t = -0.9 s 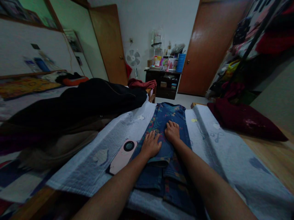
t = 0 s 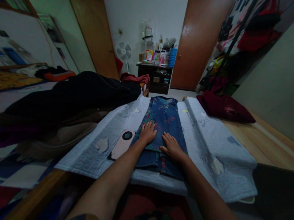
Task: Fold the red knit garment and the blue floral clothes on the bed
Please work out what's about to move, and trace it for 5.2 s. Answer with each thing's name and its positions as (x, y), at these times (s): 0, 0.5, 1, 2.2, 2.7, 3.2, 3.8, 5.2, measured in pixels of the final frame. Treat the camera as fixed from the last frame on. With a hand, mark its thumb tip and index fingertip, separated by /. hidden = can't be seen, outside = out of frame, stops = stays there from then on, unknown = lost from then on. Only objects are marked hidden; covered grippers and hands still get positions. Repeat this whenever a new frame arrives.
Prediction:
left hand: (156, 131)/(155, 124) (159, 150)/(162, 142) (157, 154)/(162, 144) (157, 151)/(160, 149) (159, 151)/(164, 148) (158, 151)/(163, 150) (162, 155)/(163, 149) (161, 155)/(165, 152)
right hand: (160, 147)/(162, 136) (163, 144)/(162, 136) (167, 156)/(167, 144) (161, 154)/(166, 143) (167, 155)/(164, 149) (166, 152)/(165, 150) (173, 137)/(173, 132) (162, 136)/(165, 128)

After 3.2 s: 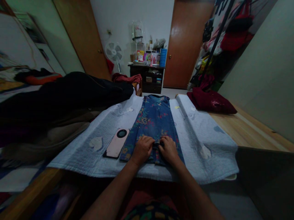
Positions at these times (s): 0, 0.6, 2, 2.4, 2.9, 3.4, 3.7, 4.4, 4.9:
left hand: (152, 145)/(156, 143) (155, 147)/(157, 142) (155, 148)/(159, 145) (157, 134)/(156, 128) unknown
right hand: (160, 145)/(159, 143) (166, 131)/(165, 126) (156, 131)/(158, 124) (157, 124)/(157, 118) (155, 120)/(158, 115) (156, 119)/(160, 114) (158, 122)/(161, 117) (161, 116)/(163, 113) (162, 113)/(162, 113)

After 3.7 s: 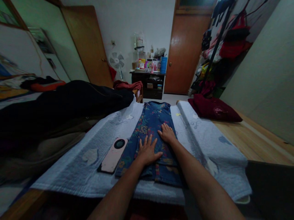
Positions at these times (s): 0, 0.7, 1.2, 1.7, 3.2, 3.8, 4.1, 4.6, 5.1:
right hand: (158, 131)/(162, 125) (162, 124)/(163, 121) (163, 121)/(162, 121) (162, 122)/(162, 119) (161, 121)/(159, 118) stops

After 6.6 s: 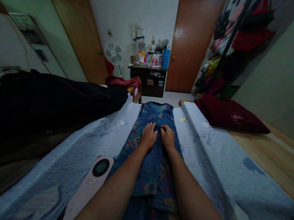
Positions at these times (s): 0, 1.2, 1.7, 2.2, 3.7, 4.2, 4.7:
left hand: (156, 132)/(155, 124) (157, 133)/(155, 125) (153, 132)/(153, 125) (153, 132)/(150, 125) (152, 131)/(153, 125) (149, 129)/(153, 124) (150, 129)/(153, 124)
right hand: (162, 128)/(159, 127) (165, 131)/(163, 127) (155, 136)/(155, 127) (157, 134)/(162, 129) (154, 138)/(160, 129) stops

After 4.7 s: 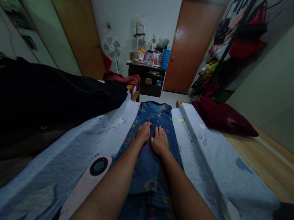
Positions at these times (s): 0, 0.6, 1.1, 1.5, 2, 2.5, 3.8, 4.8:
left hand: (149, 128)/(152, 124) (154, 130)/(153, 123) (154, 128)/(154, 124) (154, 129)/(153, 124) (157, 133)/(153, 123) (157, 134)/(153, 123) (157, 133)/(153, 123) (155, 130)/(152, 123)
right hand: (152, 138)/(157, 128) (152, 140)/(160, 131) (157, 139)/(158, 128) (155, 141)/(158, 130) (161, 133)/(162, 126) (163, 125)/(166, 120) (165, 140)/(167, 132) (164, 150)/(168, 141)

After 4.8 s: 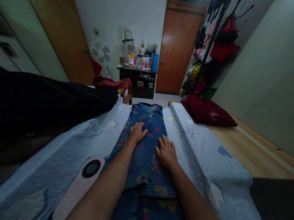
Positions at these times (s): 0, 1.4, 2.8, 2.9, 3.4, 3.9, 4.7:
left hand: (146, 130)/(144, 124) (143, 128)/(142, 123) (136, 124)/(133, 120) (134, 126)/(132, 122) (132, 141)/(129, 134) (130, 150)/(128, 141) (129, 151)/(133, 144)
right hand: (156, 147)/(159, 138) (148, 140)/(148, 132) stops

